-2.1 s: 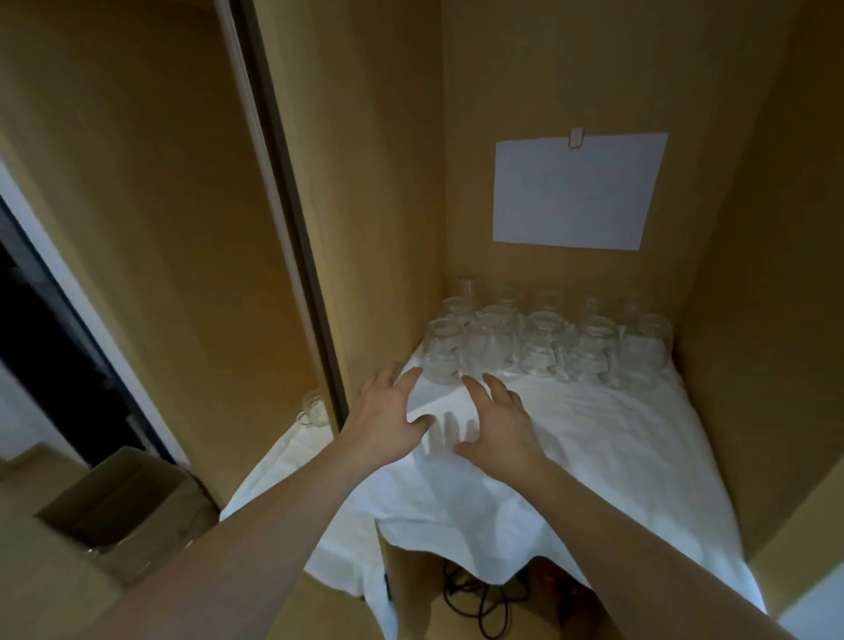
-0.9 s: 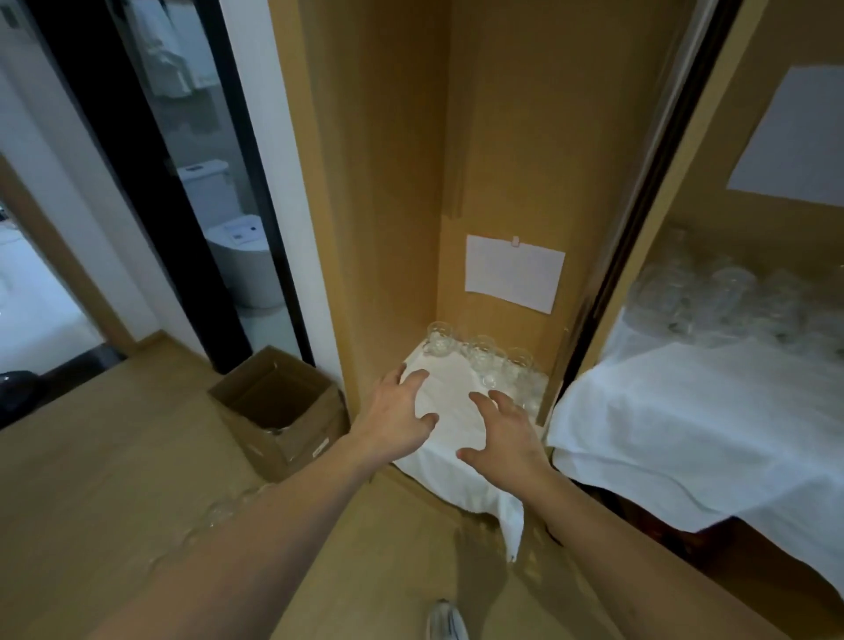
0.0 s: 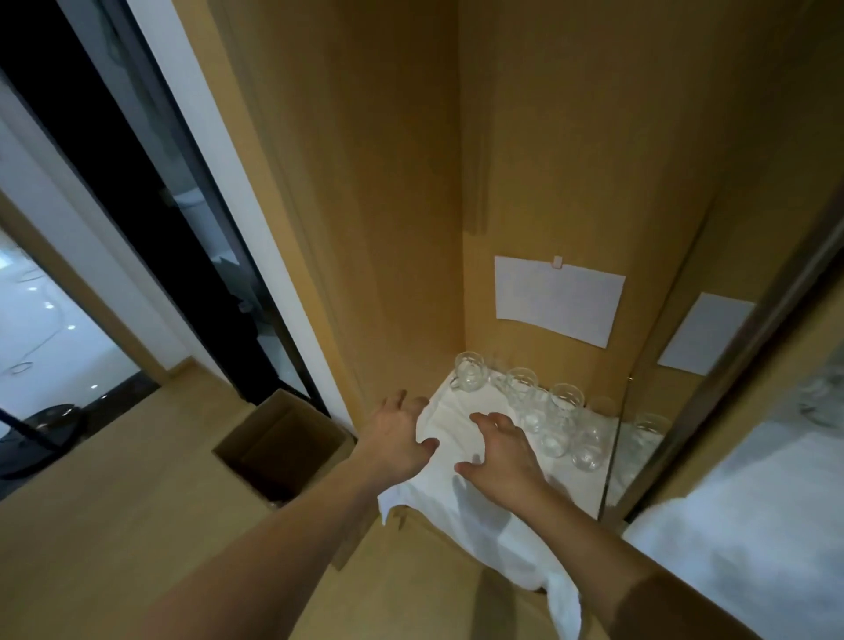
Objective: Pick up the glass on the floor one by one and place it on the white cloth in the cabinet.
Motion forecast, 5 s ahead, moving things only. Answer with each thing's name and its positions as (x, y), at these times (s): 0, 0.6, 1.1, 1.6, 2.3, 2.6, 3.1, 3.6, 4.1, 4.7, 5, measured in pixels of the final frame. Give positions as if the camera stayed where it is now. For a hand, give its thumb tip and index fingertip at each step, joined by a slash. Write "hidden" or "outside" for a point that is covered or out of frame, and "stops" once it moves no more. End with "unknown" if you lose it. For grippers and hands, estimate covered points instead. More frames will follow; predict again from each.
tall clear glass tumbler: hidden hidden hidden hidden (540, 391) (540, 391) (525, 391) (503, 350) (493, 259) (449, 153) (453, 186)
tall clear glass tumbler: hidden hidden hidden (551, 380) (551, 380) (551, 380) (552, 388) (539, 354) (532, 257) (524, 161) (507, 196)
left hand: (439, 435)/(426, 397) (432, 380)/(427, 353) (448, 375)/(449, 354) (501, 388)/(501, 369) (534, 409)/(528, 382) (535, 419)/(536, 387) (524, 414)/(525, 387) (509, 373)/(506, 347) (508, 254)/(501, 239) (454, 83)/(458, 97) (459, 112)/(476, 139)
right hand: (453, 462)/(473, 412) (453, 409)/(477, 376) (459, 402)/(491, 380) (515, 416)/(549, 417) (538, 431)/(574, 445) (537, 423)/(574, 440) (534, 423)/(568, 433) (525, 390)/(562, 394) (536, 271)/(563, 262) (510, 118)/(589, 128) (502, 153)/(565, 151)

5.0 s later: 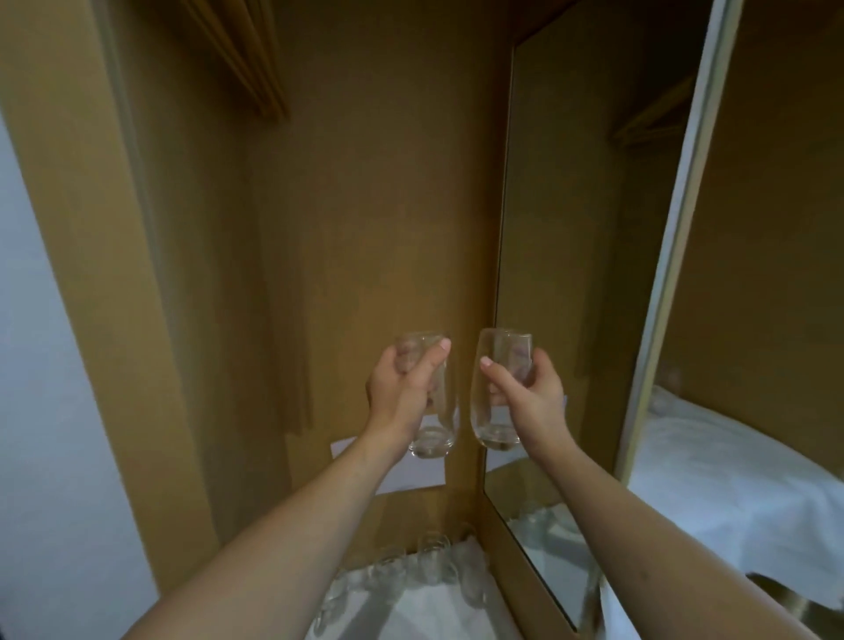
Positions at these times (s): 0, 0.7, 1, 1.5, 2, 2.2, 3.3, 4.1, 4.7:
tall clear glass tumbler: (427, 393) (644, 405) (800, 411) outside outside (806, 379) (687, 413) (673, 430) (669, 426)
tall clear glass tumbler: (501, 388) (765, 422) outside outside outside outside (727, 407) (706, 426) (708, 420)
left hand: (447, 342)/(426, 354) (692, 346)/(641, 351) outside/(782, 346) outside outside/(834, 361) (843, 338)/(800, 344) (706, 400)/(662, 396) (707, 451)/(647, 425) (694, 445)/(643, 417)
right hand: (481, 362)/(501, 351) (740, 385)/(725, 367) outside outside outside outside (702, 407)/(702, 392) (705, 457)/(696, 431) (703, 452)/(704, 427)

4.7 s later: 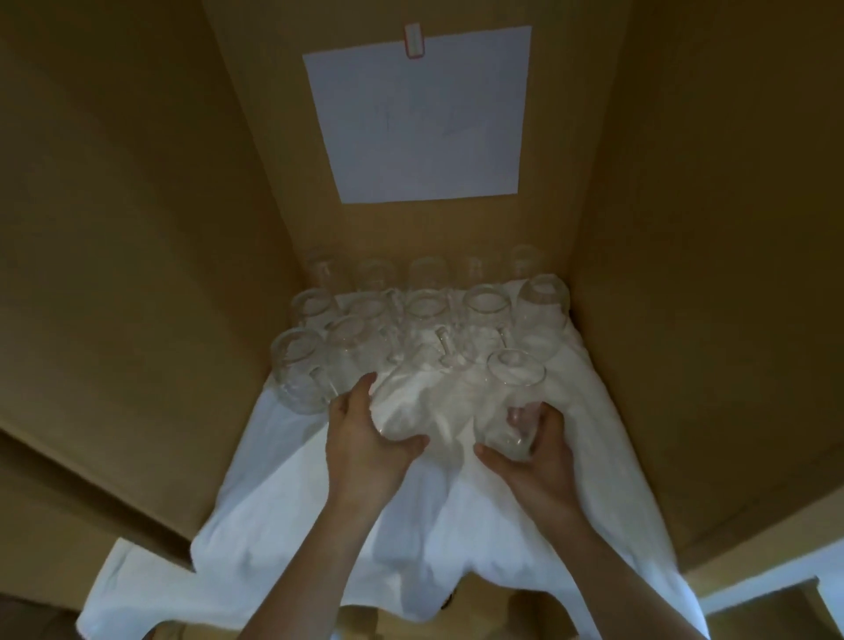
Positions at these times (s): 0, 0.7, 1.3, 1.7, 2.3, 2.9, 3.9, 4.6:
tall clear glass tumbler: (402, 402) (413, 351) (414, 349) (416, 345) (429, 342) hidden hidden hidden
tall clear glass tumbler: (510, 402) (505, 406) (484, 354) (475, 354) (486, 343) (486, 343) hidden hidden
left hand: (431, 441)/(377, 377) (410, 378)/(426, 316) (410, 377)/(427, 316) (418, 370)/(436, 309) (441, 364)/(434, 301) (367, 410)/(337, 357) outside outside
right hand: (472, 448)/(523, 407) (470, 452)/(515, 404) (486, 383)/(484, 314) (474, 371)/(467, 305) (474, 370)/(471, 296) (390, 411)/(388, 334) outside outside

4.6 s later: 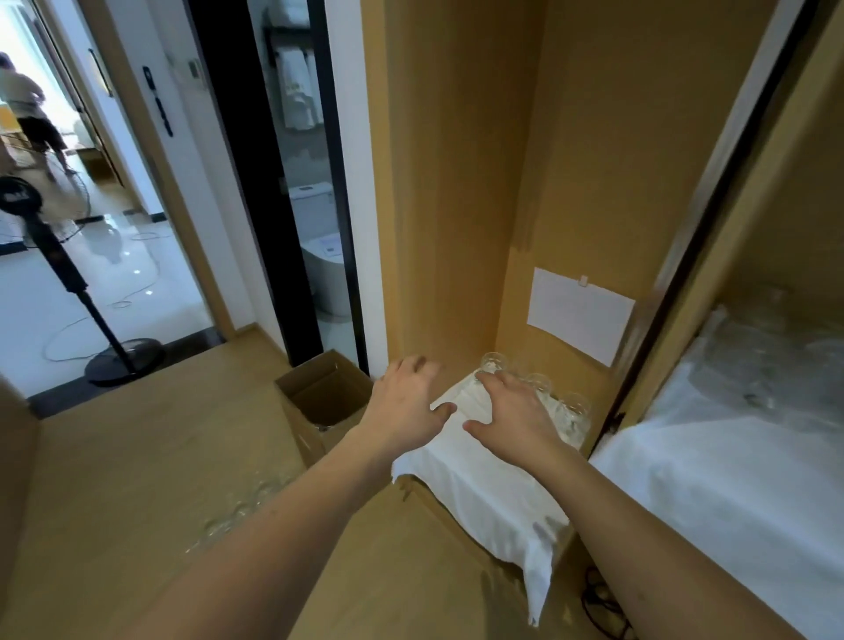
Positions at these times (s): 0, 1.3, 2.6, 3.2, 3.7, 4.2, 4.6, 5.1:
patterned glass mug with handle: (493, 366) (493, 366) (493, 366) (492, 370) (487, 353) (503, 302) (523, 235) (515, 187)
tall clear glass tumbler: hidden (520, 379) (520, 379) (518, 379) (525, 356) (537, 321) (581, 251) (576, 228)
left hand: (456, 403)/(441, 364) (462, 332)/(465, 314) (489, 358)/(482, 350) (486, 376)/(479, 376) (483, 355)/(481, 362) (500, 300)/(496, 302) (523, 229)/(510, 233) (503, 180)/(494, 180)
right hand: (462, 419)/(479, 372) (467, 356)/(492, 340) (511, 364)/(530, 363) (508, 365)/(528, 361) (513, 341)/(533, 336) (521, 298)/(545, 292) (560, 222)/(596, 221) (544, 172)/(595, 180)

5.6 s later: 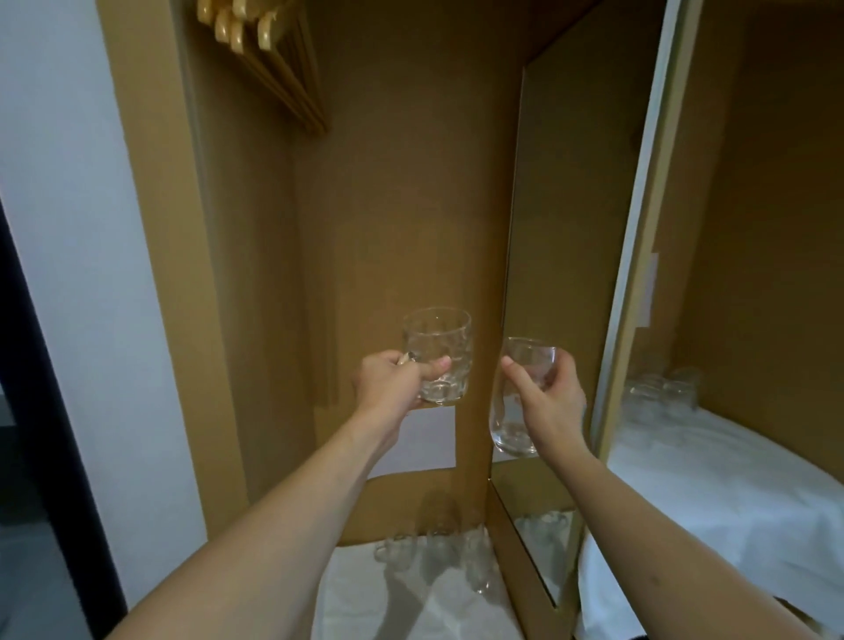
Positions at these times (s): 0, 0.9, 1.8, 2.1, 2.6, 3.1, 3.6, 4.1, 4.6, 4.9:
patterned glass mug with handle: (438, 355) (726, 446) (719, 433) (706, 428) (701, 435) (687, 446) (676, 448) stops
tall clear glass tumbler: (521, 396) outside outside (817, 450) (799, 444) (771, 446) (752, 447) (746, 411) (704, 401) (708, 402)
left hand: (449, 365)/(415, 376) (779, 457)/(721, 466) (750, 434)/(716, 441) (733, 427)/(701, 431) (727, 429)/(705, 436) (715, 459)/(709, 455) (701, 460)/(694, 461) (691, 455)/(677, 456) (683, 466)/(680, 460) (687, 460)/(675, 452)
right hand: (506, 360)/(534, 350) outside (828, 417)/outside (793, 409)/(825, 410) (779, 419)/(807, 420) (755, 441)/(772, 421) (753, 471)/(759, 448) (731, 414)/(748, 391) (699, 403)/(702, 377) (701, 403)/(710, 375)

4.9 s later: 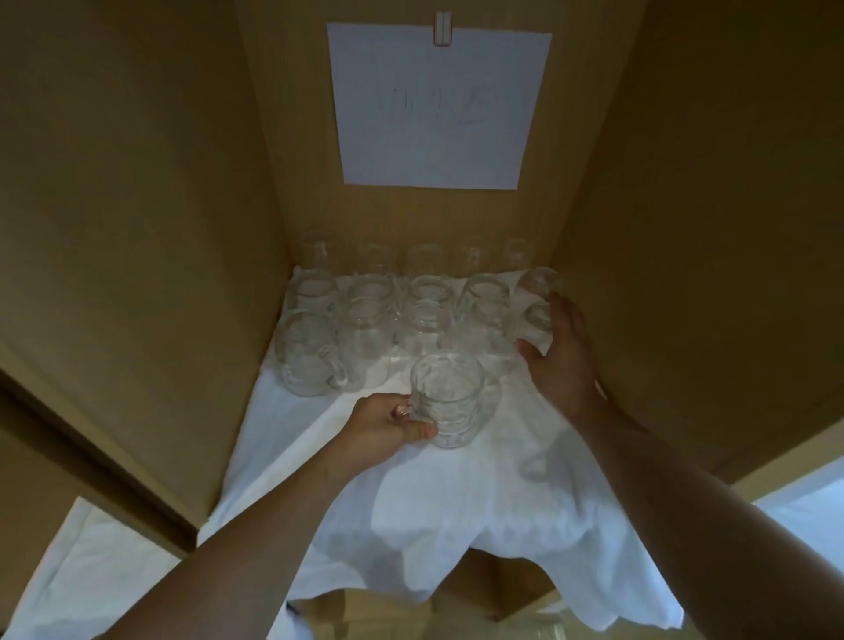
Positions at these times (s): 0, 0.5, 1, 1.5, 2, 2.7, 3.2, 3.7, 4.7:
patterned glass mug with handle: (447, 399) (452, 413) (450, 427) (356, 430) (303, 407) stops
left hand: (436, 429)/(432, 412) (446, 446)/(431, 445) (437, 458)/(414, 470) (311, 504)/(284, 466) (290, 497)/(289, 471) (303, 506)/(295, 489) (306, 575)/(303, 525) outside outside
right hand: (516, 340)/(556, 295) (478, 427)/(495, 391) (452, 465)/(473, 400) (329, 450)/(355, 364) (265, 438)/(283, 364) (265, 425)/(302, 351) (329, 529)/(370, 457) outside/(334, 630) outside/(14, 635)

